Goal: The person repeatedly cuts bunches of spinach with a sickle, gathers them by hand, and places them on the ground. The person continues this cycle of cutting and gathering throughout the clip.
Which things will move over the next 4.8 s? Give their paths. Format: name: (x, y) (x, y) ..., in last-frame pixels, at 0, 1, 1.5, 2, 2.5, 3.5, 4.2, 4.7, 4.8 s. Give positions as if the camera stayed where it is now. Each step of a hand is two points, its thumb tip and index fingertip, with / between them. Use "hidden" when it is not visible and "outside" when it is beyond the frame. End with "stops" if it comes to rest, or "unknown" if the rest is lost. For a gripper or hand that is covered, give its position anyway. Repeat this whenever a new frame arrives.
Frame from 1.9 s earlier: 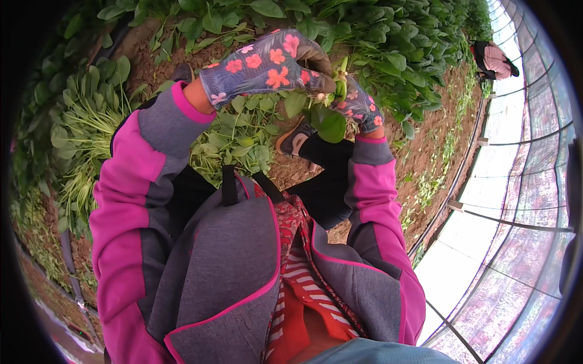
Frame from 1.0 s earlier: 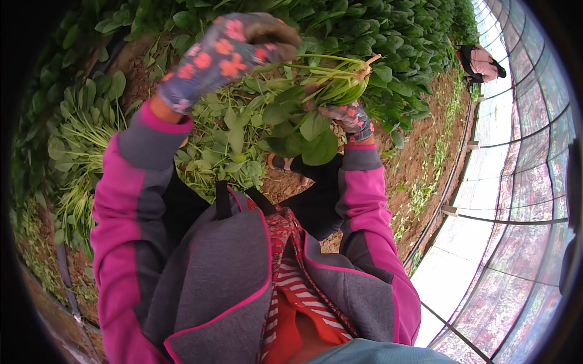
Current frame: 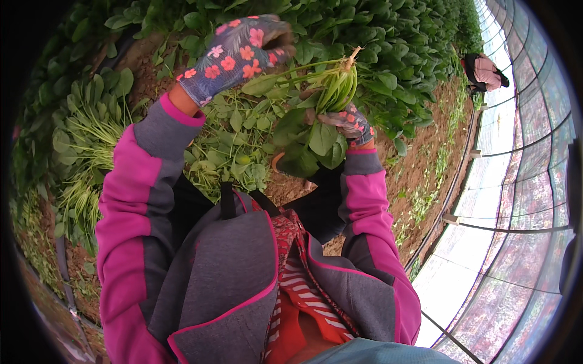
spinach bunch with pinkish roots: (328, 109) (323, 116) (323, 111) (327, 109) (317, 115) (331, 101) (282, 69) (303, 79) (304, 84)
left hand: (290, 51)/(291, 42) (305, 78)/(306, 57) (300, 44)/(311, 24) (301, 65)/(311, 12) (287, 52)/(307, 39) (266, 62)/(273, 40) (306, 31)/(313, 8) (302, 0)/outside (306, 4)/outside
right hand: (328, 113)/(315, 89) (317, 122)/(303, 106) (319, 115)/(310, 100) (320, 116)/(312, 93) (317, 140)/(306, 102) (318, 110)/(315, 88) (327, 76)/(336, 49) (322, 76)/(306, 56) (327, 80)/(308, 55)

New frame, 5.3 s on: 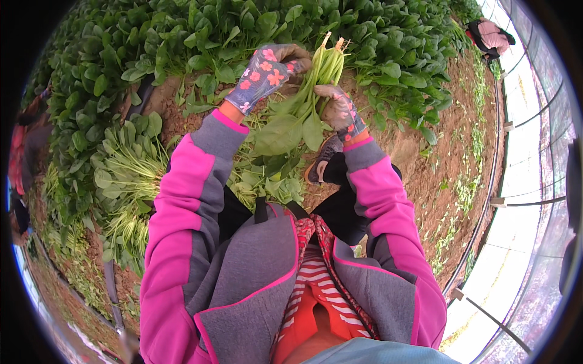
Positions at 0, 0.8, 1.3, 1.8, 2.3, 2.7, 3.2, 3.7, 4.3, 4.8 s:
spinach bunch with pinkish roots: (308, 96) (309, 101) (309, 103) (310, 110) (314, 102) (301, 100) (187, 76) (102, 166) (127, 177) (128, 157)
left hand: (310, 68)/(307, 58) (295, 64)/(292, 58) (305, 64)/(307, 53) (296, 62)/(296, 65) (296, 57)/(293, 48) (323, 80)/(312, 55) (145, 62)/(135, 40) (134, 158)/(135, 150) (153, 174)/(155, 167) (152, 178)/(152, 167)
right hand: (330, 86)/(307, 86) (319, 95)/(306, 88) (318, 96)/(304, 95) (318, 91)/(306, 92) (327, 82)/(317, 79) (313, 90)/(304, 84) (303, 78)/(302, 60) (312, 96)/(311, 85) (331, 82)/(331, 72) (352, 116)/(352, 110)

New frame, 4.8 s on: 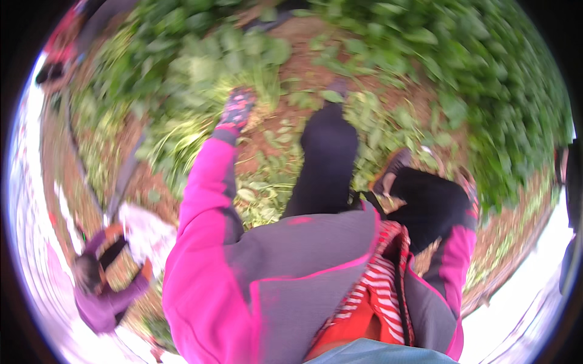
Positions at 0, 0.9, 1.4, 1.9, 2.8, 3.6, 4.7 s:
sickle with wooden handle: (438, 167) (416, 175) (503, 175) (431, 113) (419, 116) (391, 81) (386, 111)
spinach bunch with yellowish leaves: hidden hidden hidden hidden (414, 42) (401, 25) (445, 68)
left hand: (249, 104)/(256, 93) (297, 102)/(299, 91) (281, 117)/(288, 104) (335, 86)/(340, 75) (413, 60)/(412, 57) (398, 47)/(404, 41) (444, 78)/(455, 74)
right hand: (458, 175)/(460, 168) (402, 191)/(401, 193) (486, 193)/(487, 187) (422, 129)/(420, 130) (411, 124)/(408, 122) (396, 90)/(388, 87) (391, 127)/(391, 125)

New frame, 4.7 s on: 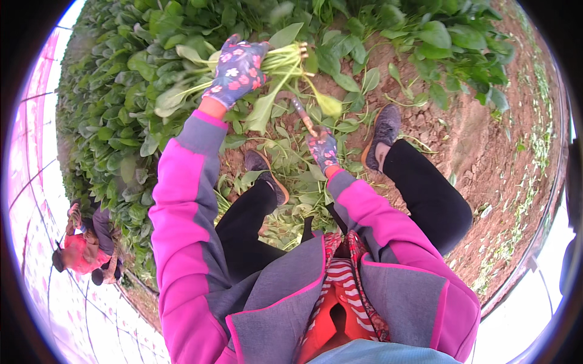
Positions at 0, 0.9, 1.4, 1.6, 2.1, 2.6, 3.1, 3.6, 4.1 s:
sickle with wooden handle: (304, 116) (308, 188) stops
spinach bunch with yellowish leaves: (251, 66) (367, 94) (394, 95) (398, 99) (397, 110) (406, 106) (399, 113) (402, 108) (389, 112)
left hand: (262, 71)/(265, 51) (270, 141)/(271, 106) (301, 147)/(316, 128) (271, 128)/(272, 98) (275, 101)/(275, 84) (321, 133)/(312, 113) (290, 113)/(288, 98) (322, 173)/(312, 133) (277, 147)/(277, 140)
right hand: (310, 136)/(312, 131) (359, 129)/(358, 87) (399, 113)/(398, 72) (413, 114)/(403, 75) (401, 127)/(403, 75) (419, 121)/(409, 74) (404, 126)/(402, 78) (411, 116)/(411, 72) (403, 121)/(395, 78)

